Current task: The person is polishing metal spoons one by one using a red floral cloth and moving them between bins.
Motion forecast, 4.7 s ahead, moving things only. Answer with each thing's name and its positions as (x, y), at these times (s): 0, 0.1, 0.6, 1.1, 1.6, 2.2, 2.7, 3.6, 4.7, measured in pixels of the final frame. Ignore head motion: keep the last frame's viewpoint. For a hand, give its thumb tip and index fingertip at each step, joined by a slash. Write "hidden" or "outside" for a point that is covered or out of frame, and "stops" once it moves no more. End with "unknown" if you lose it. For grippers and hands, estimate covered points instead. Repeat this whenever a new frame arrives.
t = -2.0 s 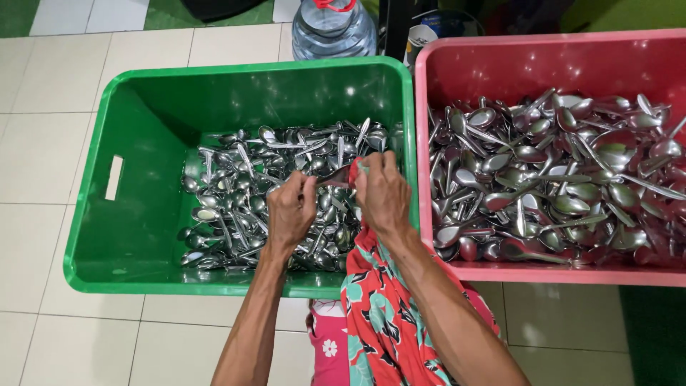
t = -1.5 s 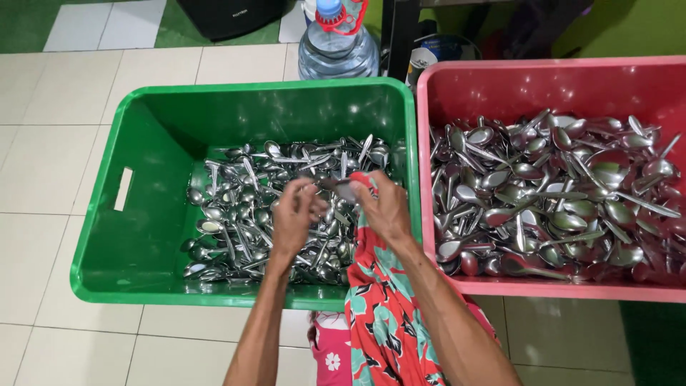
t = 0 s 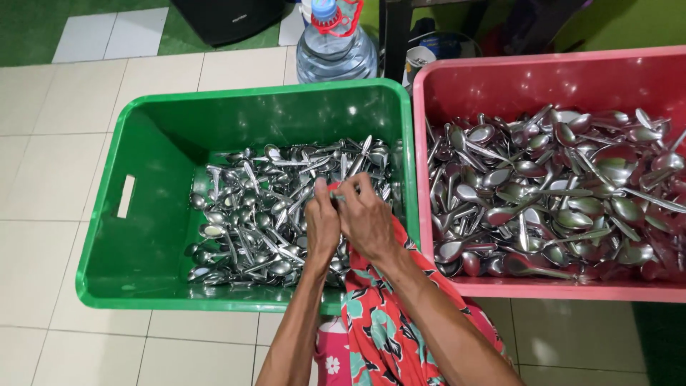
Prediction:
red floral cloth: (386, 316) (387, 316) (385, 304) (389, 311) (387, 310) (384, 316) (383, 319) (388, 329) (391, 332)
metal soup spoon: (334, 199) (336, 199) (335, 203) (336, 205) (340, 213) (309, 191) (307, 202) (321, 201) (320, 202)
left hand: (317, 186)/(349, 214) (319, 186)/(346, 218) (339, 207)/(337, 196) (324, 211)/(305, 178) (328, 216)/(313, 178) (316, 187)/(275, 181) (280, 180)/(270, 172) (311, 187)/(313, 163) (300, 181)/(324, 172)
right hand: (341, 201)/(336, 196) (344, 195)/(343, 191) (372, 170)/(369, 165) (354, 183)/(350, 175) (355, 194)/(351, 199) (349, 207)/(344, 198) (330, 208)/(331, 208) (324, 218)/(331, 190) (324, 228)/(321, 224)

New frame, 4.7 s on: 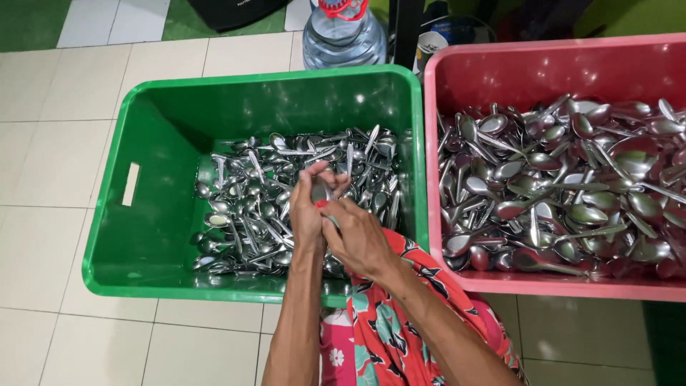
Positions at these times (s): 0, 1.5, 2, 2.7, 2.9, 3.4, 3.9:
red floral cloth: (391, 327) (406, 254) (397, 265) (391, 258) (394, 263) (391, 271) (394, 271)
left hand: (299, 174)/(324, 164) (363, 200)/(369, 218) (386, 295)/(363, 306) (295, 171)/(290, 172) (294, 189)/(288, 187) (280, 211)/(276, 212) (291, 183)/(290, 182)
right hand: (323, 222)/(321, 217) (451, 130)/(420, 134) (414, 136)/(402, 144) (401, 141)/(393, 141) (398, 138)/(390, 139) (398, 140)/(390, 141) (390, 160)/(388, 135)

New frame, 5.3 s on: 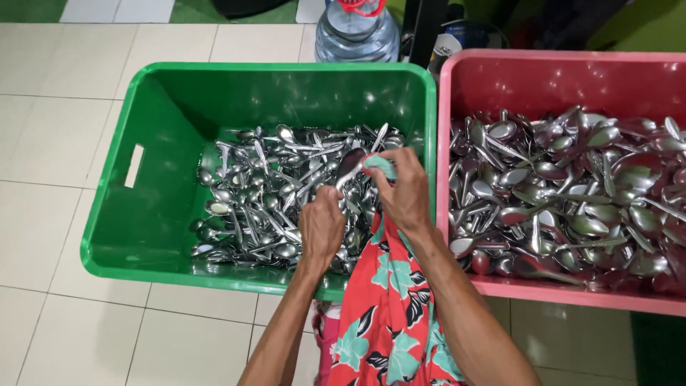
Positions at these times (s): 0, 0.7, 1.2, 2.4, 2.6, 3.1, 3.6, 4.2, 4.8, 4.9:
red floral cloth: (388, 295) (383, 308) (382, 304) (381, 280) (381, 290) (388, 308) (387, 299) (383, 318) (387, 282) (389, 282)
metal soup spoon: (345, 175) (352, 187) (355, 185) (354, 171) (345, 146) (358, 185) (341, 191) (337, 198) (340, 199) (343, 207)
left hand: (329, 191)/(340, 201) (341, 196)/(350, 208) (340, 197)/(350, 210) (354, 178)/(355, 162) (330, 153)/(353, 135) (344, 174)/(368, 194) (328, 196)/(336, 178) (323, 198)/(333, 192) (322, 206)/(332, 199) (335, 220)/(344, 215)
right hand: (372, 172)/(379, 159) (365, 177)/(362, 169) (376, 169)/(373, 163) (377, 171)/(380, 170) (355, 181)/(361, 177) (367, 174)/(365, 167) (384, 166)/(385, 154) (348, 181)/(342, 177) (394, 164)/(389, 155) (389, 161)/(380, 150)

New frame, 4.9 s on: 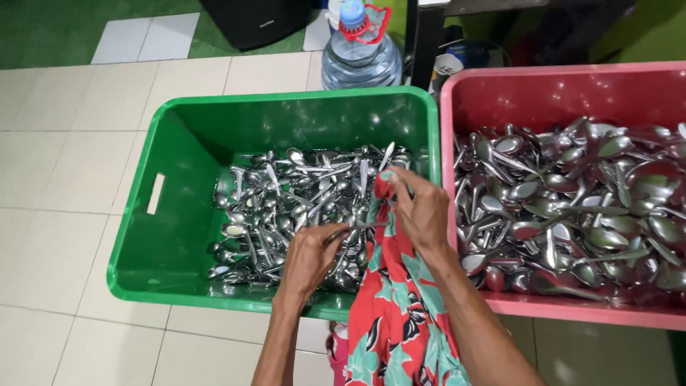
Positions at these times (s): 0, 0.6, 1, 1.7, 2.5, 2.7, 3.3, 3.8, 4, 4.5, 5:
red floral cloth: (399, 300) (396, 314) (396, 318) (386, 335) (384, 336) (387, 320) (409, 321) (396, 328) (390, 332) (391, 328) (388, 327)
metal soup spoon: (352, 226) (365, 185) (380, 172) (334, 202) (325, 209) (364, 175) (405, 151) (362, 168) (342, 187) (355, 208) (358, 207)
left hand: (344, 239)/(352, 234) (372, 245)/(360, 224) (383, 249)/(385, 265) (309, 172)/(337, 157) (308, 182)/(320, 171) (344, 200)/(322, 186) (390, 262)/(386, 247) (328, 206)/(333, 181) (312, 180)/(349, 168) (342, 199)/(362, 193) (347, 217)/(364, 206)
right hand: (394, 180)/(385, 170) (364, 195)/(368, 207) (382, 182)/(379, 191) (348, 225)/(349, 236) (344, 248)/(339, 223) (368, 201)/(367, 198) (401, 174)/(394, 182) (373, 194)/(370, 213) (351, 214)/(352, 234) (366, 193)/(358, 172) (367, 185)/(358, 166)

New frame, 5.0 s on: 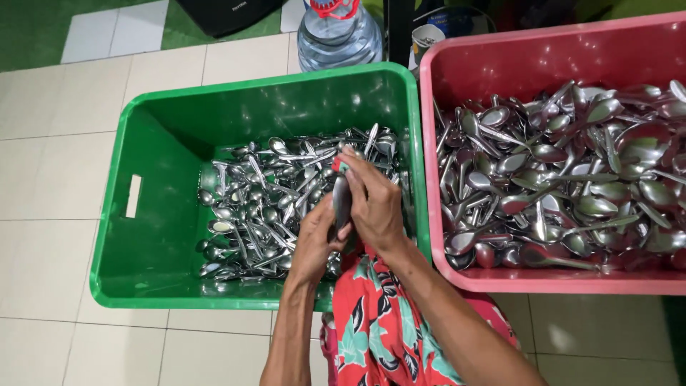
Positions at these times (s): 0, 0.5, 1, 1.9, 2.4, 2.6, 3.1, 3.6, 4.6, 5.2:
red floral cloth: (377, 316) (381, 315) (372, 323) (372, 322) (378, 316) (377, 321) (371, 316) (378, 328) (369, 316) (359, 277)
metal soup spoon: (342, 196) (338, 197) (308, 185) (318, 186) (347, 180) (340, 174) (331, 205) (299, 208) hidden hidden
left hand: (332, 207)/(349, 194) (325, 202)/(337, 185) (321, 174)/(316, 173) (296, 166)/(315, 149) (333, 169)/(343, 146) (327, 155)/(345, 146) (314, 167)/(335, 154) (262, 176)/(283, 169) (318, 203)/(313, 200) (347, 167)/(351, 156)
right hand: (348, 173)/(336, 153) (364, 176)/(357, 155) (337, 209)/(321, 201) (331, 217)/(318, 208) (363, 179)/(354, 164) (341, 190)/(336, 177) (341, 187)/(336, 171) (333, 234)/(330, 237) (388, 242)/(384, 220) (389, 238)/(384, 216)

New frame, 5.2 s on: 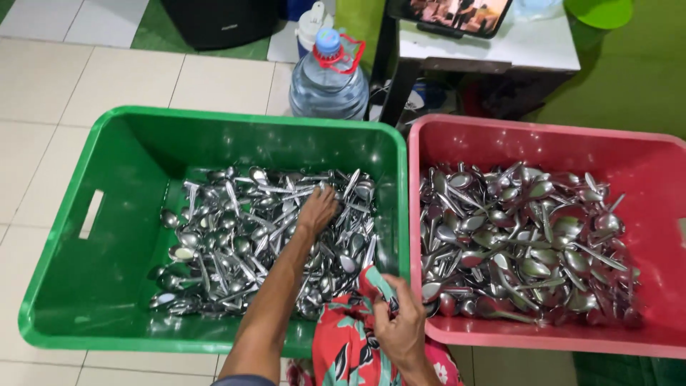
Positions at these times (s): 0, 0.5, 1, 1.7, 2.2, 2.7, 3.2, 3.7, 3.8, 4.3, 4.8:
red floral cloth: (354, 338) (360, 365) outside outside outside outside outside outside outside (365, 362) outside
metal tablespoon: hidden (276, 233) (318, 268) (320, 273) (322, 276) (319, 281) (326, 270) (324, 274) (320, 275) (300, 260) (320, 264)
left hand: (330, 210)/(335, 200) (293, 247)/(280, 242) (312, 298)/(318, 299) (315, 296)/(318, 303) (317, 296)/(319, 302) (315, 299)/(321, 307) (308, 294)/(316, 290) (314, 293)/(318, 293) (315, 292)/(318, 292) (294, 290)/(304, 282) (319, 300)/(324, 305)
right hand: (385, 300)/(382, 278) (389, 305)/(386, 283) (354, 252)/(354, 239) (333, 261)/(333, 249) (334, 263)/(333, 252) (326, 267)/(328, 265) (359, 242)/(361, 221) (346, 240)/(337, 236) (325, 262)/(319, 256) (376, 236)/(362, 235) (321, 279)/(319, 270)

